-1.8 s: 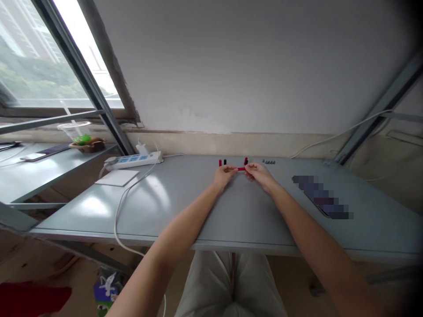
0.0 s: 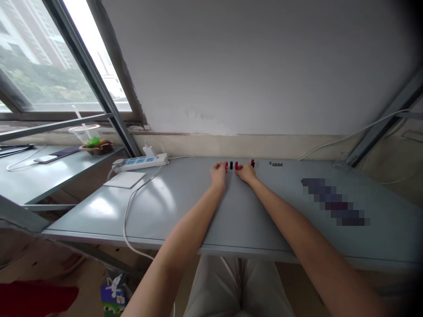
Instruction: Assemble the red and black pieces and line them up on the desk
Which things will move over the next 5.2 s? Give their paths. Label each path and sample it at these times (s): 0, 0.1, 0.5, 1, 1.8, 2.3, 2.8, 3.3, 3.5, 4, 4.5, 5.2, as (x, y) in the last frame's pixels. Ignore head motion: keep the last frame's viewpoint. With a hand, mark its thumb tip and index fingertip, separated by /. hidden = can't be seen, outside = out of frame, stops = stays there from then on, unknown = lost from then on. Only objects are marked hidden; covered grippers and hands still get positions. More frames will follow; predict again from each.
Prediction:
left hand: (225, 164)/(227, 164) (225, 163)/(227, 165) (234, 165)/(235, 168) (248, 179)/(249, 181) (249, 181)/(252, 180) (253, 174)/(253, 160) (250, 169)/(253, 169) (244, 170)/(244, 170) (244, 170)/(244, 170) (245, 172)/(245, 170) (246, 173)/(245, 172) (238, 166)/(238, 165)
right hand: (237, 171)/(236, 171) (236, 171)/(236, 171) (249, 173)/(248, 174) (257, 172)/(260, 170) (258, 170)/(258, 171) (266, 173)/(265, 172) (265, 174)/(264, 173) (260, 176)/(258, 174) (260, 176)/(258, 174) (259, 172)/(256, 171) (255, 173)/(252, 170) (253, 175)/(252, 172)

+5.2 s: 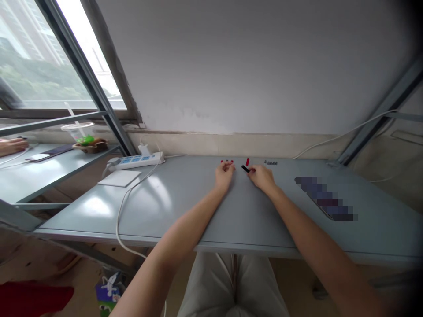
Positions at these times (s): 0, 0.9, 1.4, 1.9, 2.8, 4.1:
small black piece: (245, 168) (237, 164) stops
small red piece: (248, 161) (248, 161) (248, 161) (247, 162) (243, 174) (245, 171)
left hand: (233, 165)/(234, 164) (234, 169)/(236, 171) (241, 177)/(241, 179) (241, 177)/(242, 180) (240, 177)/(243, 169) (242, 173)/(241, 171)
right hand: (248, 174)/(247, 171) (236, 170)/(237, 170) (255, 168)/(255, 168) (244, 166)/(250, 164) (243, 177)/(244, 177) (248, 172)/(246, 171)

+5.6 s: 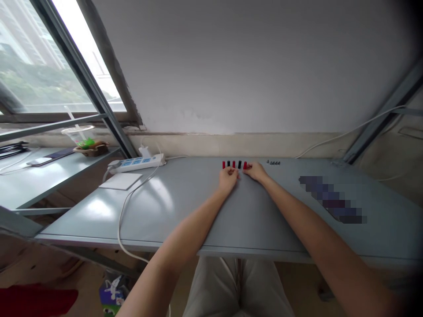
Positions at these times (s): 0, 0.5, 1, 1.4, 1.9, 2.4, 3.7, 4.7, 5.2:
small red piece: (245, 166) (245, 165) (245, 165) (245, 165) (245, 165) (245, 165) (246, 168) (241, 169) (247, 178)
left hand: (237, 170)/(239, 173) (243, 178)/(242, 180) (246, 183)/(249, 178) (246, 183)/(249, 179) (246, 183)/(249, 179) (246, 183)/(249, 179) (242, 175)/(241, 166) (240, 167)/(240, 167) (245, 178)/(245, 177)
right hand: (242, 171)/(244, 172) (246, 174)/(248, 172) (249, 180)/(247, 175) (249, 180)/(247, 175) (249, 180)/(247, 175) (249, 180)/(247, 175) (244, 175)/(245, 175) (251, 178)/(252, 177) (246, 179)/(246, 180)

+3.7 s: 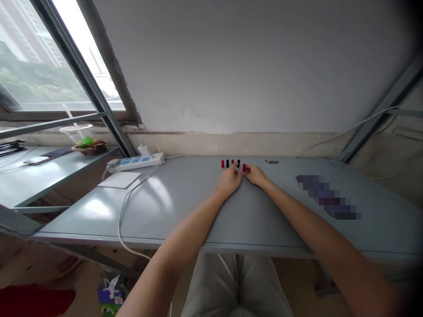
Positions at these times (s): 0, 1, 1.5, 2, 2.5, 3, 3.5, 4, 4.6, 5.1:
small black piece: (239, 162) (239, 162) (239, 162) (239, 162) (239, 162) (239, 162) (239, 162) (238, 164) (239, 169) (245, 172)
small red piece: (245, 167) (239, 168) (245, 176) (251, 163) stops
left hand: (240, 174)/(239, 165) (238, 166)/(238, 166) (244, 177)/(244, 176) (242, 176)/(244, 175) (242, 178)/(245, 178) (242, 178)/(245, 178) (235, 174)/(236, 177) (236, 174)/(237, 177) (238, 170)/(237, 166) (242, 171)/(242, 170)
right hand: (243, 173)/(243, 174) (250, 176)/(250, 176) (244, 178)/(245, 179) (248, 167)/(249, 166) (248, 164)/(249, 163) (250, 166)/(250, 165) (252, 171)/(254, 172) (237, 170)/(238, 168) (240, 172)/(241, 173) (245, 175)/(248, 175)

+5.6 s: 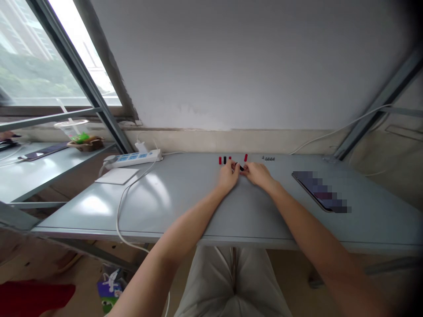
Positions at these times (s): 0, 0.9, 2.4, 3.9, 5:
small red piece: (230, 158) (230, 158) (230, 158) (230, 158) (237, 164)
small black piece: (241, 168) (240, 171) (246, 160) stops
right hand: (241, 173)/(244, 172) (241, 173)/(239, 173) (246, 163)/(248, 164) (249, 171)/(251, 172) (243, 162)/(243, 168)

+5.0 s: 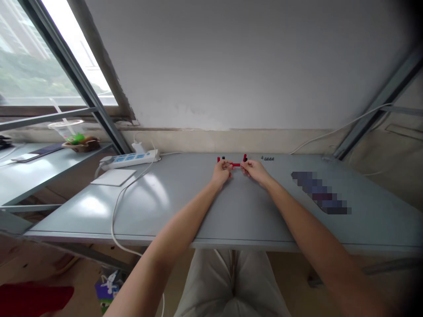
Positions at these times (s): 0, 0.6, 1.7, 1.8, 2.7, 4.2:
small black piece: (223, 158) (223, 158) (223, 158) (223, 158) (223, 158) (241, 164)
left hand: (232, 165)/(233, 164) (229, 166)/(231, 165) (241, 165)/(242, 163) (242, 166)/(242, 164) (243, 171)/(240, 166) (239, 163)/(241, 163)
right hand: (241, 163)/(241, 168) (250, 170)/(248, 168) (250, 169)/(251, 169) (250, 169)/(251, 169) (250, 169)/(250, 169) (243, 158)/(241, 165)

